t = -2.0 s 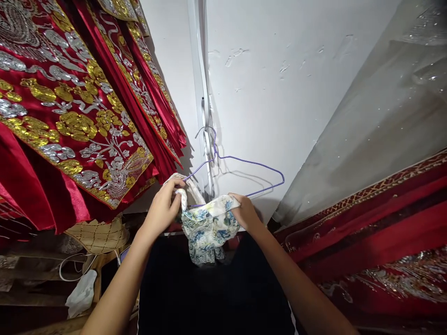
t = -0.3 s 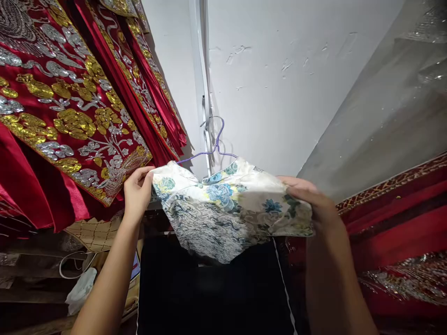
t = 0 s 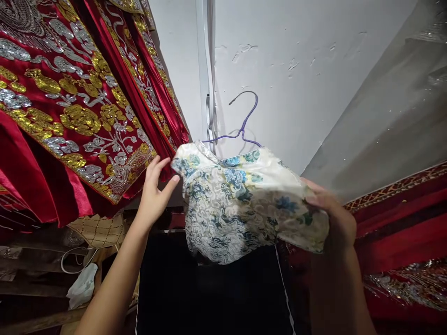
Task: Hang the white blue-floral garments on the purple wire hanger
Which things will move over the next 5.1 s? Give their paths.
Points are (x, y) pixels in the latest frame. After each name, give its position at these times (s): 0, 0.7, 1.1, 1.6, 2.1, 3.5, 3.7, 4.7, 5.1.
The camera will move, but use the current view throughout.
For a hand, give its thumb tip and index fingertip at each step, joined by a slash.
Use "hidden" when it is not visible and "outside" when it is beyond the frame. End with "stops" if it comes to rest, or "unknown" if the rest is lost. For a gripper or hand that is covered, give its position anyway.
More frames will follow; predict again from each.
white blue-floral top: (237, 200) (180, 264) (207, 227) (215, 205) (224, 206) (217, 203) (217, 204) (219, 205) (230, 205)
purple wire hanger: (240, 147) (174, 235) (189, 186) (201, 177) (216, 166) stops
left hand: (178, 177)/(174, 162) (179, 247)/(187, 240) (152, 206)/(152, 188) (205, 212)/(207, 198) (215, 228)/(214, 237) (211, 188)/(194, 189) (211, 189)/(195, 190) (216, 196)/(204, 193) (216, 203)/(204, 189)
right hand: (302, 198)/(287, 182) (222, 207)/(217, 192) (246, 176)/(245, 183) unknown

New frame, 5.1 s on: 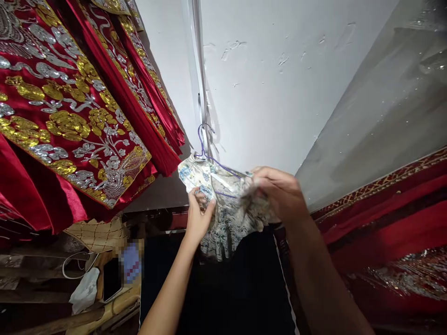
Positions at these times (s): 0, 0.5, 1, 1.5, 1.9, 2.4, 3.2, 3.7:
white blue-floral top: (225, 205) (240, 211) (226, 237) (217, 249) (212, 250) (205, 262) (189, 247) (208, 233)
purple wire hanger: (213, 172) (213, 172) (237, 161) (214, 175) stops
left hand: (212, 203)/(200, 189) (201, 188)/(198, 183) (209, 195)/(194, 177) (220, 226)/(221, 223) (206, 217)/(220, 233) (212, 238)/(212, 239) (157, 226)/(161, 229) (186, 248)/(177, 260)
right hand: (259, 181)/(256, 190) (317, 216)/(319, 226) (253, 227)/(256, 238) (231, 235)/(244, 234) (215, 253)/(223, 252) (217, 229)/(209, 218) (236, 218)/(235, 214) (229, 194)/(220, 182)

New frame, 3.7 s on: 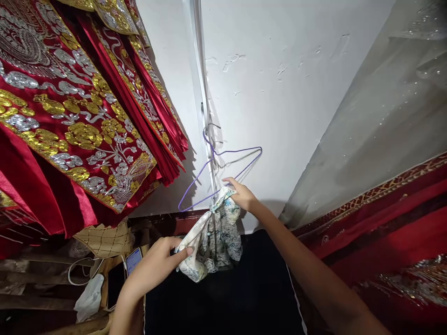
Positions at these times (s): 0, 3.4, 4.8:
white blue-floral top: (213, 237) (214, 207) (227, 210)
purple wire hanger: (219, 171) (201, 162) (235, 169)
left hand: (192, 252)/(183, 264) (140, 184)/(143, 179) (170, 198)/(187, 202)
right hand: (234, 198)/(224, 185) (275, 168)/(268, 169) (294, 183)/(288, 185)

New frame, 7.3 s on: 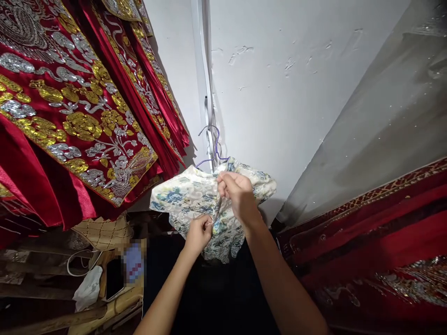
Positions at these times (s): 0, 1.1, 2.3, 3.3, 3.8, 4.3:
white blue-floral top: (213, 207) (216, 207) (224, 204) (224, 220) (227, 232) (209, 238)
left hand: (214, 225)/(211, 230) (155, 194)/(157, 195) (175, 202)/(177, 198) (214, 211)/(218, 210) (211, 240)/(211, 247) (184, 246)/(176, 258)
right hand: (220, 174)/(216, 185) (214, 219)/(216, 233) (217, 217)/(219, 229) (214, 227)/(209, 228) (242, 200)/(237, 189) (232, 193)/(234, 198)

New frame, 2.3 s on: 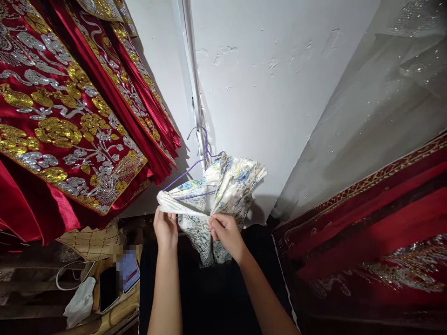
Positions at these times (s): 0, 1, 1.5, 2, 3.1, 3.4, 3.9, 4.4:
white blue-floral top: (217, 205) (217, 221) (221, 233) (203, 241) (203, 237) (204, 233) (207, 226) (215, 219)
purple wire hanger: (199, 172) (199, 172) (199, 172) (199, 172) (199, 172) (199, 172) (233, 171) (219, 170)
left hand: (168, 206)/(169, 202) (206, 213)/(210, 212) (205, 243)/(206, 249) (177, 251)/(170, 264) (164, 232)/(163, 238) (164, 209)/(170, 200) (177, 193)/(184, 189) (172, 191)/(179, 188)
right hand: (210, 219)/(212, 230) (206, 229)/(202, 231) (233, 200)/(228, 189) (224, 194)/(227, 198) (224, 201)/(231, 205) (218, 206)/(226, 212) (225, 206)/(223, 197) (257, 184)/(280, 158)

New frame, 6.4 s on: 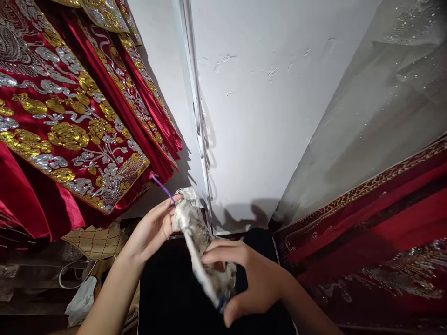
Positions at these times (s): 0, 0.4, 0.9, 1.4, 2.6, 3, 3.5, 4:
white blue-floral top: (199, 242) (169, 278) (204, 213) (210, 207) (206, 206) (211, 207) (210, 211) (208, 211)
purple wire hanger: (175, 207) (177, 244) (189, 175) (203, 168) stops
left hand: (173, 200)/(186, 200) (166, 252)/(174, 250) (163, 206)/(164, 198) (200, 223)/(202, 206) (222, 223)/(214, 220) (210, 180)/(194, 176) (213, 188)/(201, 190) (213, 192)/(200, 195)

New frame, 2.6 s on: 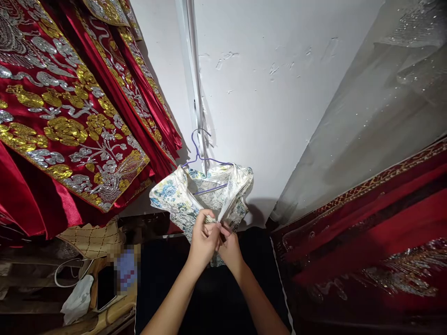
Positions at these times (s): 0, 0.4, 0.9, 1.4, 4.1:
white blue-floral top: (206, 205) (211, 205) (210, 210) (209, 209) (208, 247)
left hand: (222, 222)/(214, 218) (212, 178)/(195, 174) (214, 187)/(202, 188) (213, 191)/(200, 194) (231, 253)/(232, 250)
right hand: (215, 232)/(212, 227) (217, 220)/(216, 220) (225, 197)/(221, 186) (215, 189)/(212, 190) (212, 217)/(217, 233)

